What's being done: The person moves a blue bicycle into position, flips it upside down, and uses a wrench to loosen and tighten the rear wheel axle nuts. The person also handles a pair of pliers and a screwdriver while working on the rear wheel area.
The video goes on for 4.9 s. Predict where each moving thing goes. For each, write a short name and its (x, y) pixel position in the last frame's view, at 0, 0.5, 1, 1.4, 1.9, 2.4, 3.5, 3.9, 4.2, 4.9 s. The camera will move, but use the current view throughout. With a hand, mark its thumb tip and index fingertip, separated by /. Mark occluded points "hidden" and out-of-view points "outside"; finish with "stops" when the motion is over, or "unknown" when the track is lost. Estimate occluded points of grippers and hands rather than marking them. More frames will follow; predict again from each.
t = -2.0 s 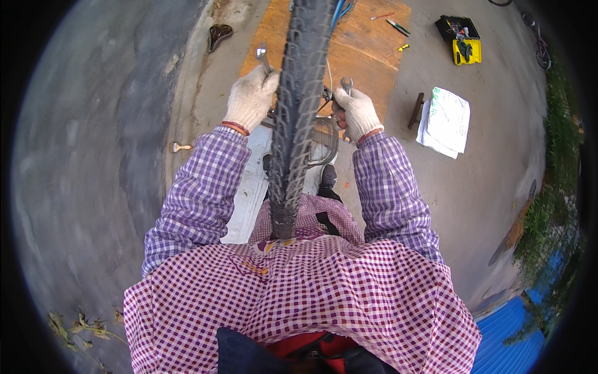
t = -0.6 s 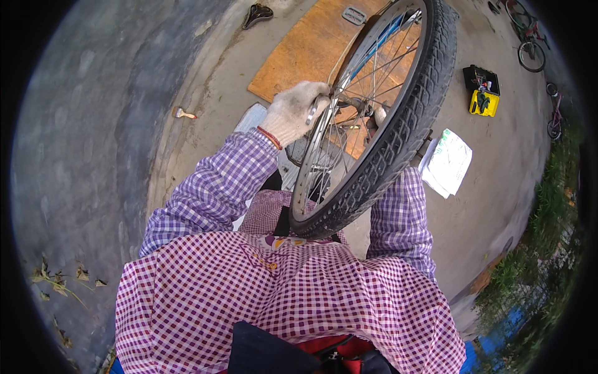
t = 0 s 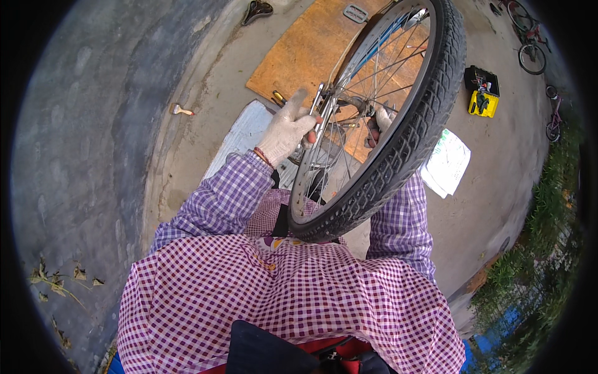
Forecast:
silver open-ended wrench: (315, 106) (251, 91) (209, 75) (326, 139) (206, 102) hidden (225, 149) (227, 159) (229, 163) (245, 176)
steel double open-ended wrench: hidden (317, 120) (285, 112) (385, 146) (249, 125) (332, 126) (256, 169) (258, 177) (266, 182) (267, 188)
left hand: (311, 119)/(314, 105) (249, 102)/(249, 96) (207, 55)/(208, 48) (319, 166)/(314, 159) (199, 98)/(201, 98) (215, 120)/(214, 115) (212, 172)/(214, 171) (214, 179)/(219, 177) (223, 186)/(228, 187) (210, 176)/(216, 176)
right hand: (386, 112)/(372, 111) (320, 89)/(315, 102) (285, 88)/(283, 94) (398, 129)/(386, 127) (242, 93)/(242, 104) (350, 100)/(339, 106) (240, 142)/(250, 143) (245, 156)/(251, 155) (246, 168)/(258, 163) (254, 160)/(259, 161)

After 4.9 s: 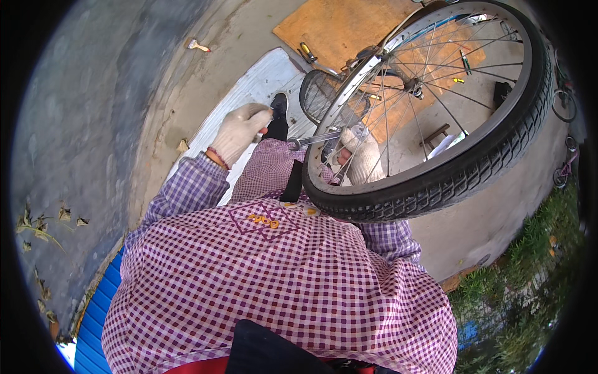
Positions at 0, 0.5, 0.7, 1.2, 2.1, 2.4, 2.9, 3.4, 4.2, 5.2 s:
silver open-ended wrench: (320, 138) (313, 98) (324, 58) (361, 37) (362, 43) (323, 37) (291, 37) (235, 16) (266, 12) hidden
steel double open-ended wrench: (344, 168) (362, 153) (379, 147) (422, 118) (424, 113) (397, 92) (374, 70) (309, 54) hidden (404, 76)
left hand: (271, 114)/(271, 113) (296, 108)/(306, 112) (310, 72)/(312, 67) (345, 57)/(341, 46) (342, 66)/(338, 60) (308, 65)/(307, 55) (288, 50)/(282, 44) (225, 17)/(227, 9) outside outside
right hand: (344, 129)/(347, 132) (350, 136)/(352, 135) (375, 127)/(372, 134) (450, 102)/(433, 89) (441, 81)/(433, 88) (405, 60)/(402, 67) (374, 35)/(376, 42) (304, 14)/(307, 22) (354, 44)/(355, 51) (399, 80)/(401, 84)

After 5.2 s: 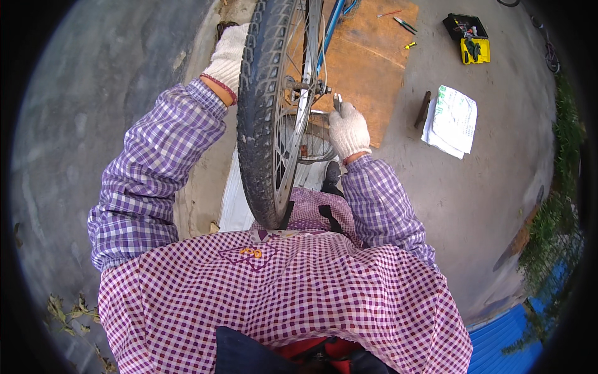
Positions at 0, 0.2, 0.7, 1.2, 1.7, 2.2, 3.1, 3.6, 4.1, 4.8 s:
steel double open-ended wrench: (338, 106) (342, 105) (331, 103) (322, 92) (344, 69) (350, 70) (358, 70) (350, 70) (352, 62) (351, 64)
left hand: (259, 44)/(257, 49) (276, 48)/(272, 50) (275, 51)/(269, 46) (259, 41)/(258, 40) (259, 33)/(261, 31) (254, 58)/(254, 47) (272, 34)/(271, 22) (260, 32)/(261, 18) (267, 25)/(265, 23) (263, 30)/(269, 28)
right hand: (334, 112)/(338, 113) (337, 113)/(339, 109) (328, 109)/(328, 102) (319, 98)/(322, 95) (356, 56)/(351, 51) (321, 111)/(324, 107) (371, 69)/(372, 64) (342, 73)/(338, 88) (336, 67)/(334, 75) (341, 66)/(337, 76)

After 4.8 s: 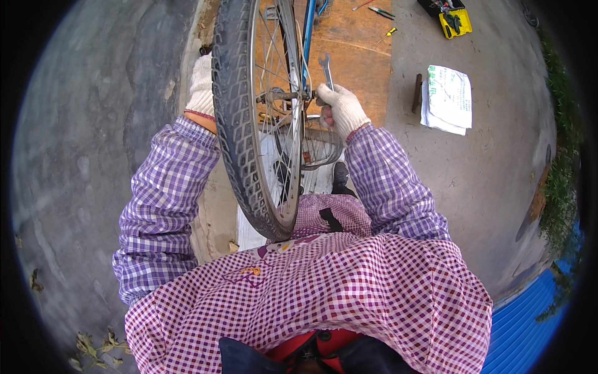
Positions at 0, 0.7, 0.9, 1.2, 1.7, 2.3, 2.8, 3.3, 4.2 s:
steel double open-ended wrench: (329, 79) (322, 76) (328, 75) (329, 72) (330, 74) (325, 73) (324, 71) (319, 71) (326, 70)
left hand: (236, 65)/(242, 60) (237, 68)/(238, 58) (234, 68)/(233, 57) (230, 69)/(229, 50) (218, 63)/(226, 52) (215, 69)/(223, 59) (219, 70)/(227, 61) (218, 73)/(225, 65) (220, 72)/(225, 67)

